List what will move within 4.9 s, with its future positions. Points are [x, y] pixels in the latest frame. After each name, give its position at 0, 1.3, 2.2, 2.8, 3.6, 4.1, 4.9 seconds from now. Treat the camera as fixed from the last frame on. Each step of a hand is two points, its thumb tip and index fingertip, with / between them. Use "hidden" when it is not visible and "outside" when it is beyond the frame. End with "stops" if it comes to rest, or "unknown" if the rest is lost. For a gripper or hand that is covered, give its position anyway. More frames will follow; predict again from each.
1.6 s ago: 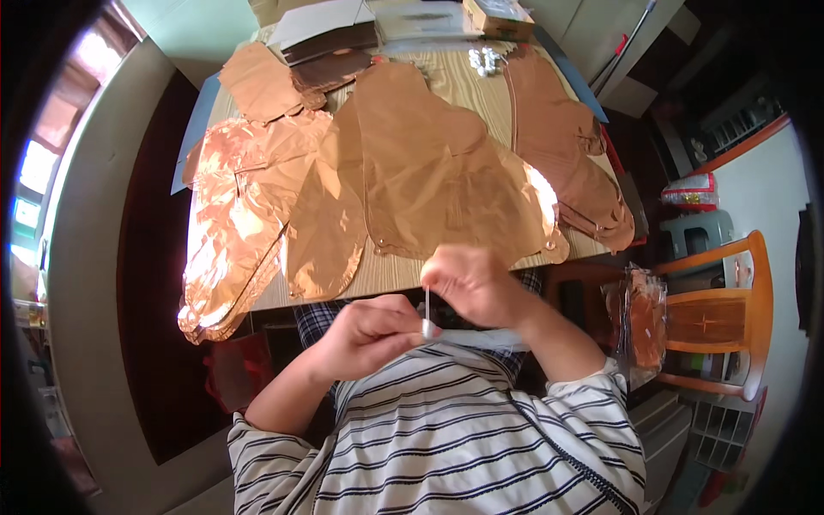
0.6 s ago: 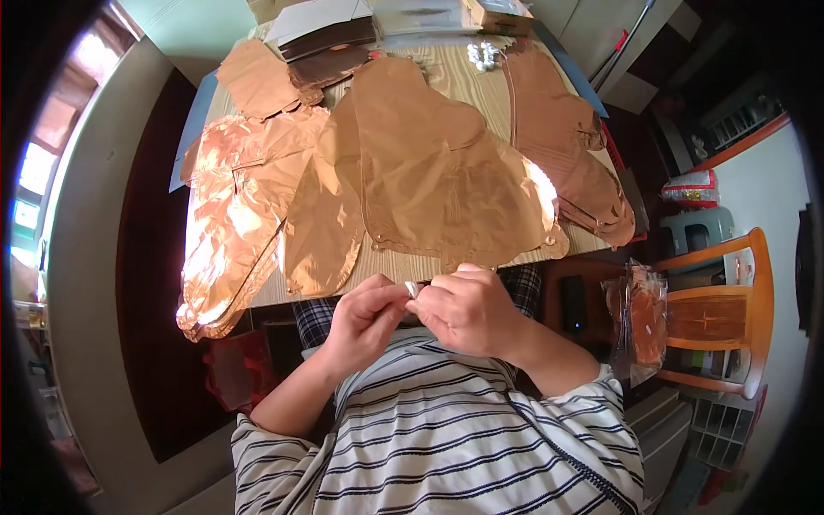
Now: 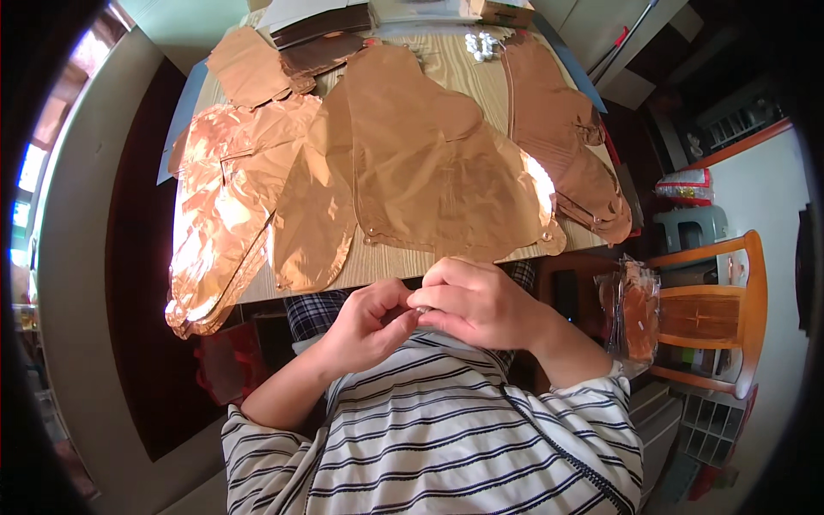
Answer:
white ribbon coil: [421, 310] [456, 153] hidden hidden hidden hidden hidden
white ribbon coil: hidden hidden hidden hidden [414, 305] [410, 307] [398, 313]
left hand: [416, 313]/[417, 315] [402, 186]/[413, 189] [382, 292]/[396, 293] [381, 313]/[382, 312] [405, 318]/[407, 312] [372, 346]/[381, 333] [390, 292]/[408, 278]
right hand: [428, 319]/[425, 302] [466, 150]/[471, 146] [501, 181]/[504, 178] [430, 315]/[433, 315] [426, 299]/[422, 299] [388, 324]/[362, 333] [425, 325]/[432, 328]

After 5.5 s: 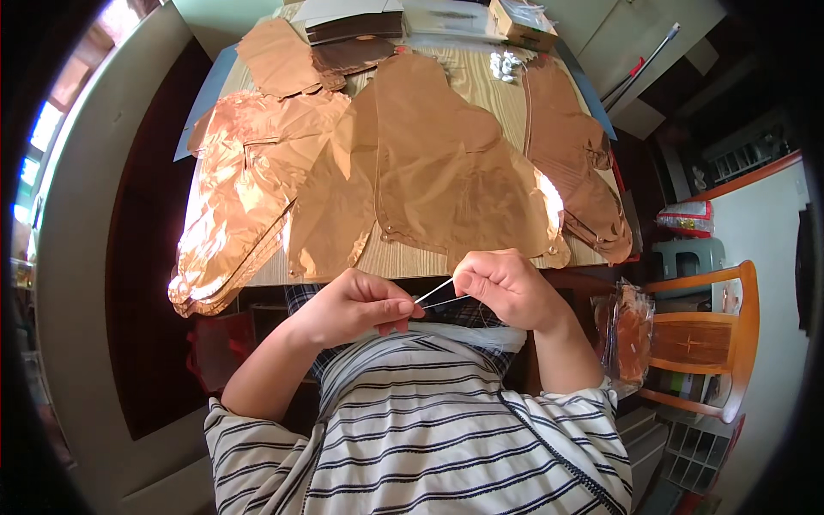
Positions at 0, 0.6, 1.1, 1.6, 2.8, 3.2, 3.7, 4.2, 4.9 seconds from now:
white ribbon coil: [431, 295] [415, 275] [432, 305] [432, 304] [412, 270] [432, 334] [445, 337] [436, 316] [411, 278]
left hand: [411, 305]/[419, 314] [396, 275]/[422, 288] [420, 287]/[439, 301] [418, 319]/[424, 324] [398, 289]/[412, 280] [415, 330]/[433, 327] [410, 334]/[431, 328] [409, 319]/[424, 314] [408, 309]/[426, 301]
right hand: [461, 280]/[466, 292] [438, 306]/[448, 311] [458, 312]/[467, 317] [458, 286]/[465, 300] [423, 320]/[432, 322] [442, 290]/[449, 291] [442, 305]/[452, 308] [439, 315]/[449, 314] [434, 320]/[441, 317]

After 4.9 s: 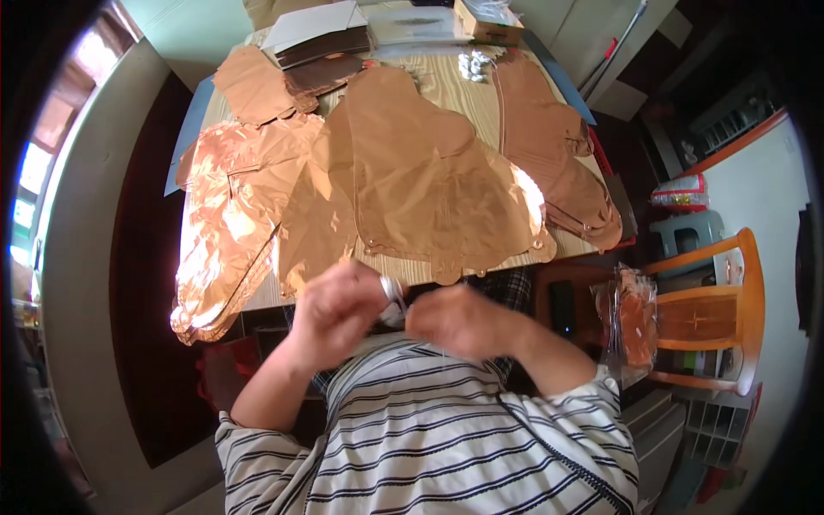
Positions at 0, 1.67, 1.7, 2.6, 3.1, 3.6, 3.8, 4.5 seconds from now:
white ribbon coil: [390, 288] [394, 284] [407, 305] [418, 322] [395, 282] [401, 303] [402, 305] [410, 304]
left hand: [392, 319]/[407, 309] [387, 298]/[396, 296] [396, 312]/[405, 310] [401, 328]/[412, 320] [391, 301]/[402, 285] [408, 315]/[404, 313] [405, 313]/[408, 315] [407, 328]/[410, 312]
right hand: [417, 326]/[424, 323] [415, 351]/[423, 352] [418, 335]/[424, 337] [411, 306]/[418, 306] [404, 312]/[416, 309] [434, 286]/[447, 289] [442, 299]/[444, 271] [419, 320]/[435, 319]

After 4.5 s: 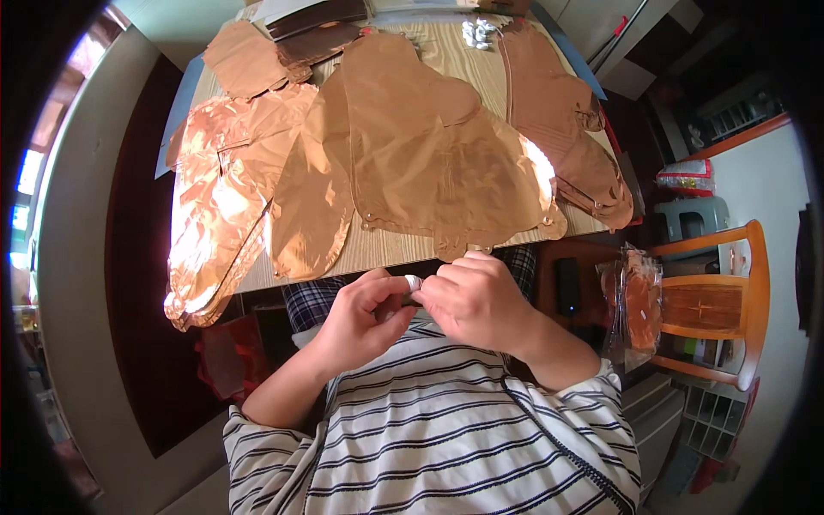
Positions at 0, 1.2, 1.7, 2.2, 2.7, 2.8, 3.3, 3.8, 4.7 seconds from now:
white ribbon coil: [412, 283] [431, 324] [428, 322] [427, 317] [425, 311] [427, 311] [453, 190] [471, 101] hidden
left hand: [408, 309]/[411, 291] [421, 325]/[425, 335] [416, 332]/[428, 328] [416, 310]/[426, 311] [416, 312]/[428, 314] [416, 313]/[427, 315] [424, 272]/[431, 274] [384, 214]/[392, 206] [363, 242]/[376, 235]
right hand: [422, 301]/[439, 300] [437, 332]/[436, 314] [429, 335]/[435, 316] [439, 318]/[435, 305] [436, 320]/[434, 303] [435, 319]/[437, 303] [450, 277]/[450, 263] [470, 101]/[475, 108] [498, 48]/[500, 51]

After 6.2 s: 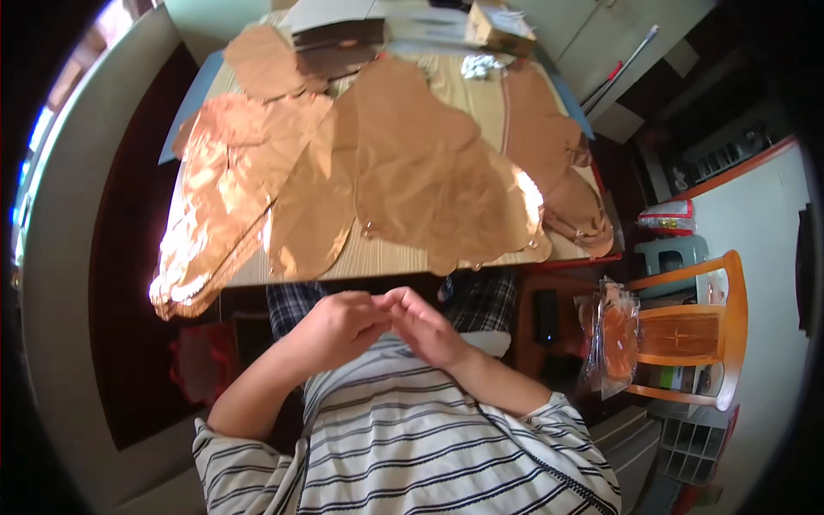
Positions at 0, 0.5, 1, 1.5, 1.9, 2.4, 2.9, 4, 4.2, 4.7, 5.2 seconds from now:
white ribbon coil: hidden [382, 330] [361, 293] [395, 318] [395, 303] [394, 282] [389, 273] [395, 275] [393, 276] [417, 316] [423, 317]
left hand: [384, 329]/[388, 323] [365, 328]/[369, 331] [376, 310]/[381, 309] [386, 327]/[395, 323] [372, 309]/[386, 302] [373, 296]/[382, 287] [373, 298]/[391, 294] [387, 300]/[401, 290] [389, 303]/[407, 291] [395, 318]/[411, 311] [398, 317]/[413, 312]
right hand: [397, 306]/[378, 304] [389, 334]/[392, 331] [403, 335]/[406, 331] [405, 303]/[415, 305] [396, 333]/[404, 329] [395, 336]/[406, 332] [407, 333]/[416, 331] [407, 323]/[415, 319] [413, 298]/[417, 301] [423, 275]/[426, 279] [421, 293]/[423, 294]

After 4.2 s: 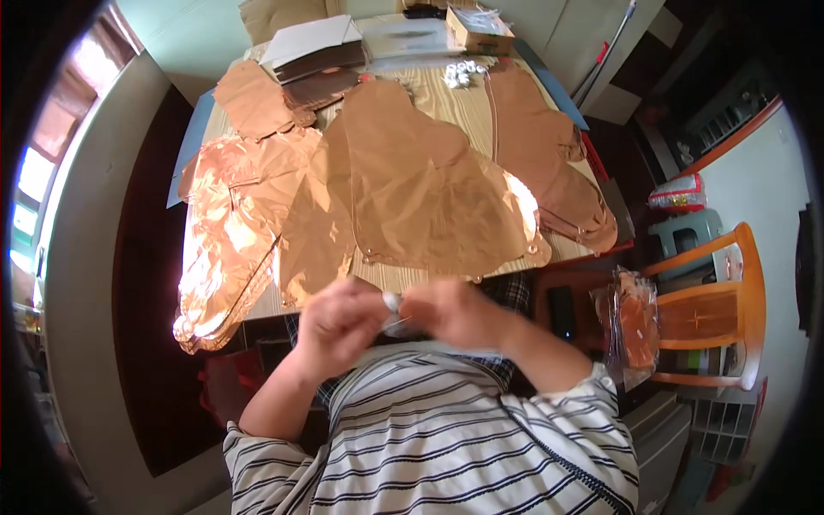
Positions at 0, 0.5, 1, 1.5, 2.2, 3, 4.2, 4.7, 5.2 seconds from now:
white ribbon coil: [390, 301] [416, 337] [422, 337] [416, 326] [393, 308] [394, 294] [416, 295] [465, 139] hidden
left hand: [390, 326]/[404, 315] [397, 340]/[411, 332] [401, 338]/[413, 333] [399, 332]/[412, 322] [394, 320]/[404, 314] [389, 310]/[398, 300] [403, 299]/[414, 301] [398, 232]/[414, 216] [385, 263]/[398, 246]
right hand: [410, 320]/[415, 323] [417, 298]/[421, 301] [417, 315]/[419, 316] [416, 319]/[414, 321] [410, 307]/[415, 307] [399, 336]/[405, 327] [423, 305]/[416, 288] [464, 135]/[466, 137] [478, 75]/[480, 78]

